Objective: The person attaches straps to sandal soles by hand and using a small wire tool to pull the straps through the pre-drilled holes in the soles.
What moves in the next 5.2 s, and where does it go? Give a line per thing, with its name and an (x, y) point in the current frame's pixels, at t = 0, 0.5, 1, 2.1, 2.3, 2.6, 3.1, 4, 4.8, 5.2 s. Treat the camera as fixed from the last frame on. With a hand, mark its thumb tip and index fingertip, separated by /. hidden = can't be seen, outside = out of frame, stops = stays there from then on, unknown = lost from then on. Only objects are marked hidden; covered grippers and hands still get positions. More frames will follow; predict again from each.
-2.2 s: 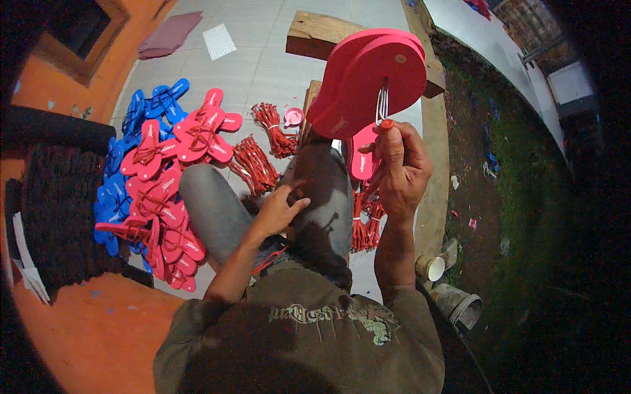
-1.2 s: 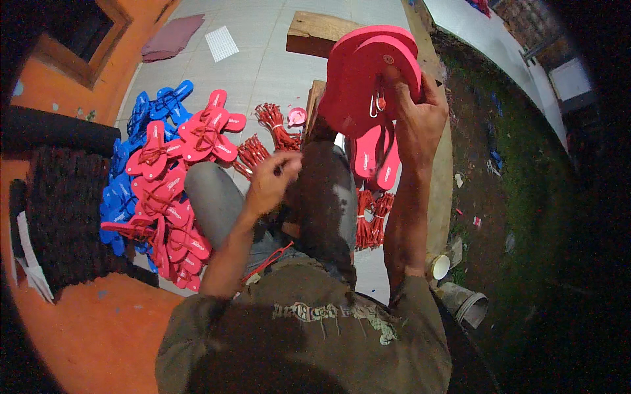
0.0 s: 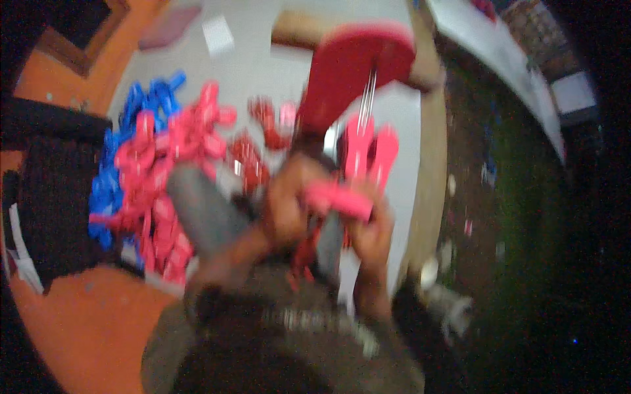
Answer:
pink sandal sole: (338, 200) (293, 184) (339, 169) (335, 96) (342, 106) (342, 106) (342, 106) (365, 93) (356, 125) (356, 212)
red sandal strap: (311, 246) (319, 231) hidden (278, 180) (297, 143) (317, 179) (296, 163) (323, 160) (349, 182) (352, 185)
left hand: (295, 210)/(306, 192) (259, 192)/(249, 169) (322, 194)/(331, 157) (351, 62)/(309, 46) (301, 130)/(289, 129) (306, 179)/(311, 180) (240, 170)/(239, 160) (400, 69)/(363, 40) (383, 59)/(380, 62) (363, 85)/(361, 59)
right hand: (346, 190)/(351, 165) (346, 182)/(365, 156) (360, 178)/(364, 154) (386, 91)/(376, 114) (308, 156)/(310, 147) (305, 198)/(309, 192) (374, 214)/(378, 194) (395, 158)/(375, 140) (430, 116)/(413, 110) (400, 176)/(399, 138)

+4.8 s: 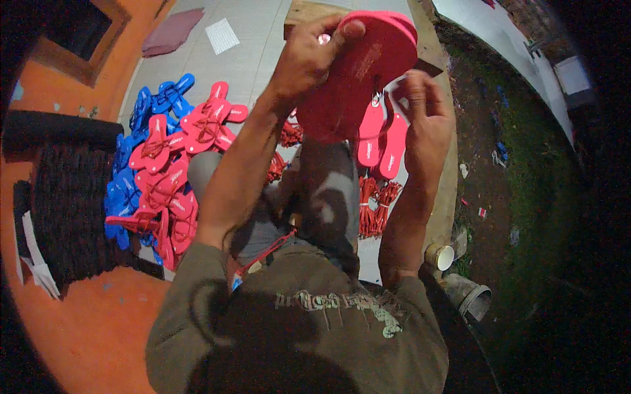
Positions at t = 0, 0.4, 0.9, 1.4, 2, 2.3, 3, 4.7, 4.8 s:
pink sandal sole: (355, 79) (363, 153) (368, 111) (396, 127) (395, 53) (389, 55) (400, 51) (360, 98) (333, 107)
red sandal strap: (355, 130) (359, 136) (363, 144) (355, 131) (345, 117) (322, 111) (373, 96) (358, 121) (330, 124)
left hand: (370, 26)/(371, 33) (356, 48)/(355, 32) (363, 125)/(354, 96) (374, 135)/(374, 98) (354, 66)/(336, 62) (295, 108)/(296, 101) (377, 92)/(367, 95) (307, 109)/(302, 93) (277, 124)/(283, 117)
right hand: (421, 73)/(407, 73) (399, 119)/(395, 91) (376, 136)/(378, 118) (400, 128)/(416, 118) (397, 44)/(408, 34) (403, 54)/(410, 38) (400, 46)/(409, 32) (407, 94)/(403, 87) (387, 103)/(384, 94)

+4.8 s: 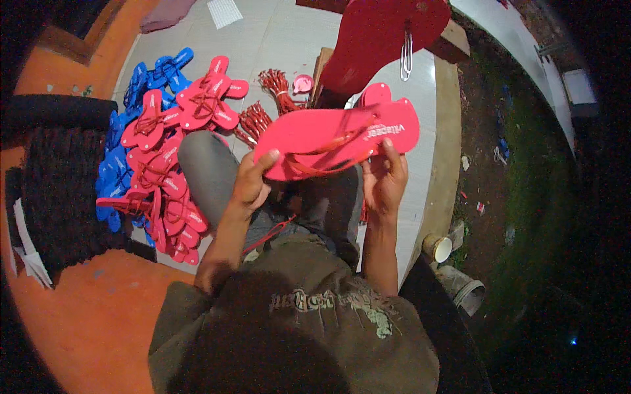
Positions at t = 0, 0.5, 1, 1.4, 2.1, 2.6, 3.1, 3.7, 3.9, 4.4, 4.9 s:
pink sandal sole: (335, 140) (304, 164) (212, 126) (269, 146) (289, 172) (289, 172) (289, 172) hidden hidden hidden hidden
pink sandal sole: (380, 41) (380, 41) (380, 41) (380, 41) (380, 41) (380, 41) (391, 48) (375, 178) (356, 128) (311, 126) (362, 150)
red sandal strap: (330, 158) (307, 170) (218, 142) (266, 154) hidden hidden hidden hidden hidden hidden hidden
red sandal strap: (269, 234) (269, 234) (269, 234) (269, 240) (330, 185) (286, 81) (243, 51) (346, 250) (352, 175) (330, 214) hidden
left hand: (276, 154)/(284, 141) (285, 159)/(282, 147) (184, 134)/(178, 129) (255, 136)/(243, 122) (328, 186)/(328, 176) (388, 82)/(387, 78) (390, 71)/(386, 50) (390, 172)/(362, 124) (358, 194)/(338, 168) (253, 116)/(285, 99) (368, 141)/(377, 116)
right hand: (392, 143)/(391, 130) (305, 160)/(305, 149) (278, 195)/(298, 203) (296, 233)/(298, 226) (324, 185)/(327, 186) (456, 12)/(453, 5) (420, 36)/(420, 33) (396, 188)/(393, 167) (387, 161)/(397, 130) (376, 165)/(387, 143) (390, 137)/(396, 118)

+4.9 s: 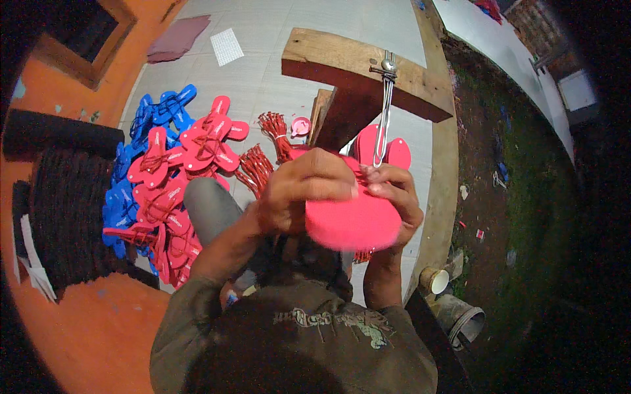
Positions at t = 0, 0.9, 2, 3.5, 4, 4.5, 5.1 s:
pink sandal sole: (345, 205) (349, 202) (376, 142) (364, 109) (364, 109) (374, 91) (360, 107)
red sandal strap: hidden hidden (299, 244) (331, 197) (326, 172) (339, 164) (340, 184)
left hand: (340, 214)/(349, 191) (353, 208)/(365, 196) (376, 172)/(362, 124) (313, 198)/(307, 192) (259, 132)/(265, 130) (389, 61)/(360, 42) (424, 78)/(408, 80)
right hand: (364, 204)/(370, 187) (385, 209)/(388, 180) (386, 163)/(393, 141) (330, 246)/(330, 236) (422, 217)/(412, 202) (374, 135)/(369, 138) (383, 171)/(359, 169)

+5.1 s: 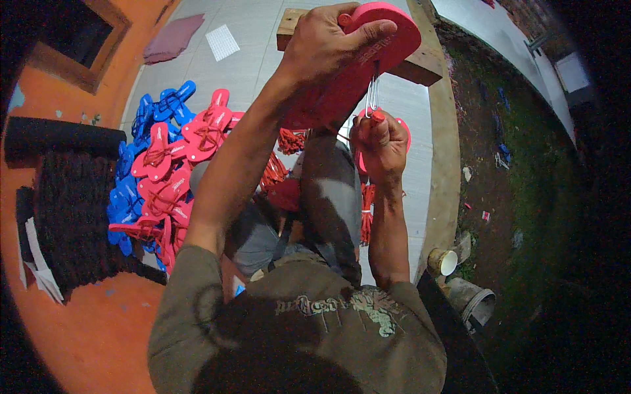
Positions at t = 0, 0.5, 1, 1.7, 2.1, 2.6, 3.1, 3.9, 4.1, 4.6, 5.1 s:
pink sandal sole: (353, 69) (345, 78) (366, 62) (364, 65) (371, 55) (364, 57) (367, 55) (367, 56) (373, 57) (360, 35) (396, 135)
red sandal strap: (340, 135) (342, 139) (338, 129) (333, 134) (349, 123) (364, 123) (349, 115) (349, 117) (359, 121) (367, 125) (377, 130)
left hand: (403, 23)/(392, 33) (384, 23)/(372, 27) (387, 32)/(373, 26) (397, 31)/(372, 31) (406, 26)/(372, 17) (382, 13)/(370, 19) (381, 18)/(371, 22) (377, 18)/(366, 22) (381, 23)/(367, 24) (375, 42)/(356, 33) (371, 117)/(372, 91)
right hand: (381, 123)/(358, 126) (380, 105)/(382, 132) (388, 125)/(368, 113) (383, 112)/(368, 133) (372, 113)/(355, 126) (406, 119)/(377, 127) (380, 119)/(361, 120) (386, 95)/(370, 105) (398, 90)/(382, 96) (413, 53)/(398, 46) (391, 115)/(400, 105)

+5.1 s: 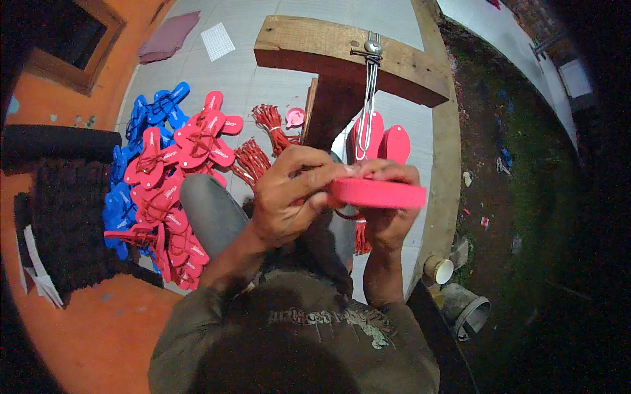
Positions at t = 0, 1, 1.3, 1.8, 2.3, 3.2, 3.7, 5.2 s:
pink sandal sole: (281, 211) (281, 211) (281, 211) (281, 211) (281, 211) (281, 211) (281, 211) (331, 229)
pink sandal sole: (377, 193) (385, 91) (381, 84) (381, 85) (382, 113) (355, 155) (218, 168) (307, 203)
red sandal strap: (345, 213) (309, 134) (315, 131) (347, 147) (340, 166) (329, 192) (218, 183) (308, 214)
left hand: (340, 198)/(345, 167) (313, 109)/(309, 110) (300, 100)/(312, 110) (353, 143)/(332, 146) (342, 91)/(353, 77) (316, 157)/(311, 137) (175, 185)/(165, 177) (293, 163)/(291, 160)
right hand: (363, 196)/(376, 180) (384, 85)/(404, 67) (385, 78)/(397, 54) (379, 76)/(389, 54) (385, 111)/(390, 90) (377, 162)/(376, 146) (273, 176)/(275, 166) (348, 218)/(354, 209)

